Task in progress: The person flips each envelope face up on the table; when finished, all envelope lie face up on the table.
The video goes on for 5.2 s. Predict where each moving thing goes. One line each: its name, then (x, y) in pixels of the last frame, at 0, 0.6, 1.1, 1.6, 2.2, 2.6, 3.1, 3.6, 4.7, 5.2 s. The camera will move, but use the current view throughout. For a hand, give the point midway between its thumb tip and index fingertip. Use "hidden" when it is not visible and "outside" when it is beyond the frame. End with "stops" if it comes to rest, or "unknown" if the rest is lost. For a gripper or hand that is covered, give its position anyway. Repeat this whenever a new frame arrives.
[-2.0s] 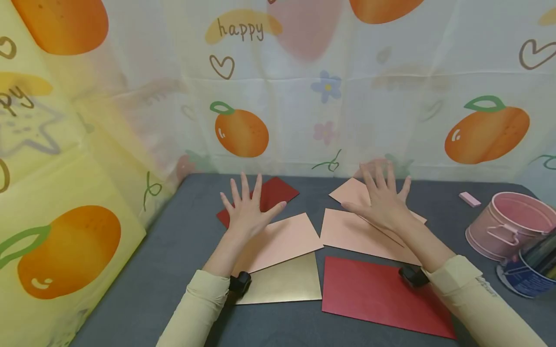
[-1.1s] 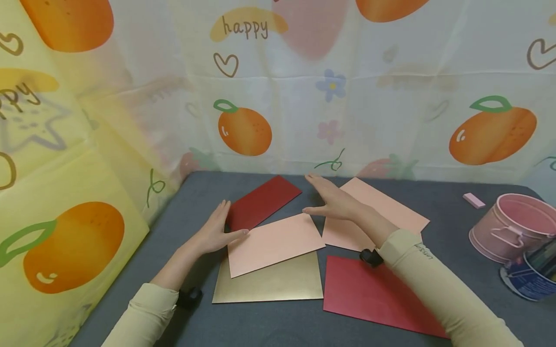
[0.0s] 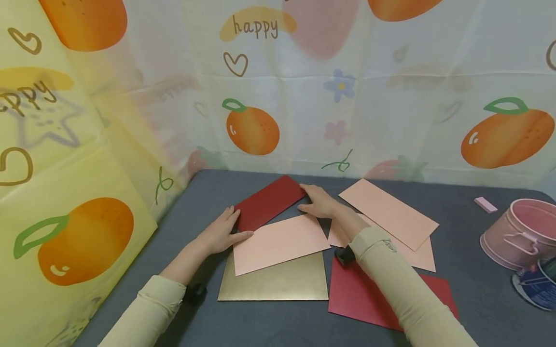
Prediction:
dark red envelope: (268, 201) (268, 206) (272, 199) (273, 200) (270, 197) (272, 189) (278, 185) stops
right hand: (295, 195) (297, 194) (300, 194) (303, 191) (304, 201) (305, 200) (307, 194) stops

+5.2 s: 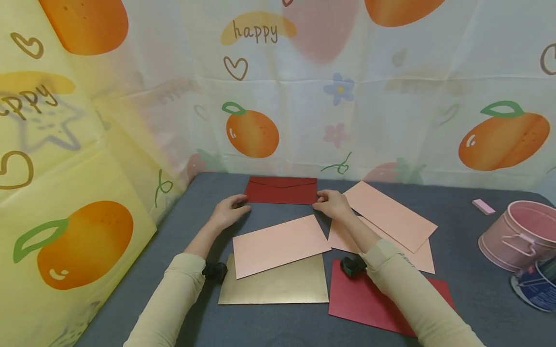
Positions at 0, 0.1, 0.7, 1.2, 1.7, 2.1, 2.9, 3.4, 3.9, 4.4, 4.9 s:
pink envelope: (281, 245) (281, 245) (281, 245) (280, 244) (281, 244) (280, 245) (279, 241) (280, 235) (277, 231) (274, 226) (274, 221)
left hand: (244, 201) (243, 201) (244, 234) (244, 253) (243, 256) (243, 256) (240, 262) (233, 249) (229, 233) (229, 238) (227, 232)
right hand: (310, 198) (309, 199) (303, 219) (303, 236) (304, 237) unknown

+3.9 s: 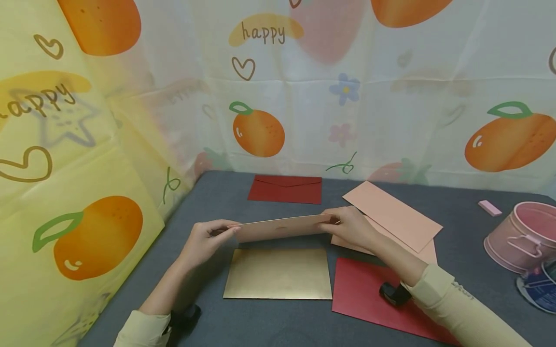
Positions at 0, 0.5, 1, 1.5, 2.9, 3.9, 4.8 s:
pink envelope: (282, 228) (279, 224) (279, 219) (280, 216) (277, 222) stops
left hand: (235, 230) (235, 234) (233, 229) (234, 220) (236, 225) (239, 227) (248, 262)
right hand: (313, 226) (314, 227) (314, 228) (317, 217) (309, 233) (310, 228) (306, 253)

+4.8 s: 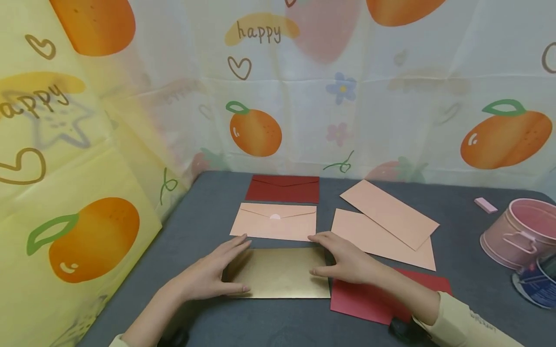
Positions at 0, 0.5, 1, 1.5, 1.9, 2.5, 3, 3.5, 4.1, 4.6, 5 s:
gold envelope: (276, 273) (276, 273) (277, 273) (276, 271) (276, 265) (274, 251) (271, 253) (268, 258) (265, 261) (263, 268) (263, 267)
left hand: (246, 262) (240, 275) (240, 275) (239, 275) (235, 273) (226, 251) (223, 242) (222, 238) (219, 241) (220, 248) (221, 249)
right hand: (304, 253) (306, 275) (307, 274) (306, 274) (306, 269) (307, 258) (305, 258) (305, 255) (301, 253) (300, 260) (300, 260)

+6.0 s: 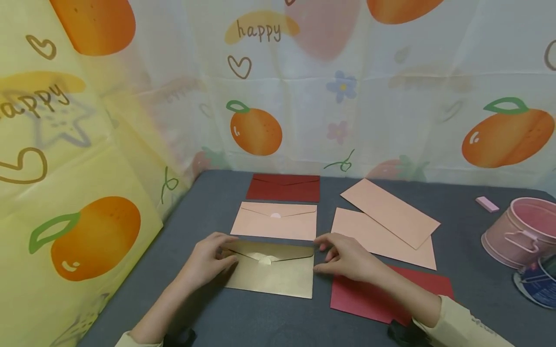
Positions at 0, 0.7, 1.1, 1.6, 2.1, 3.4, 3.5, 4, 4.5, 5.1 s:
pink envelope: (389, 213) (389, 213) (389, 213) (389, 213) (388, 212) (390, 205) (390, 204) (389, 212) (384, 225) (385, 225)
left hand: (234, 248) (310, 231) (336, 208) (343, 194) (341, 195) (342, 192) (343, 191) (340, 194) (339, 209) (330, 227)
right hand: (310, 254) (385, 221) (401, 223) (404, 227) (404, 229) (417, 218) (420, 214) (419, 213) (415, 220) (417, 235)

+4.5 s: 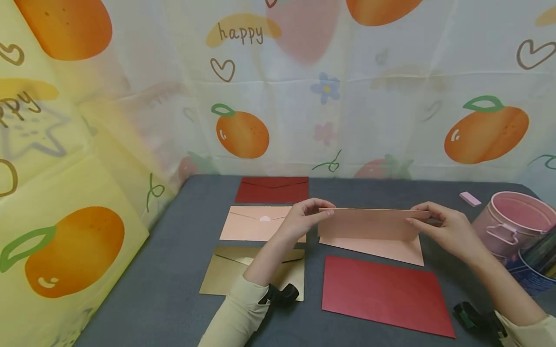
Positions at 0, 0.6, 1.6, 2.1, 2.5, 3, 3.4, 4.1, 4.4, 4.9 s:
pink envelope: (371, 225) (373, 224) (361, 207) (361, 199) (359, 196) stops
left hand: (328, 210) (320, 228) (310, 211) (312, 202) (314, 196) (318, 198) (318, 199) (325, 221) (324, 234) (322, 234)
right hand: (401, 218) (405, 233) (399, 222) (394, 210) (391, 205) (392, 204) (394, 203) (396, 222) (395, 238) (395, 244)

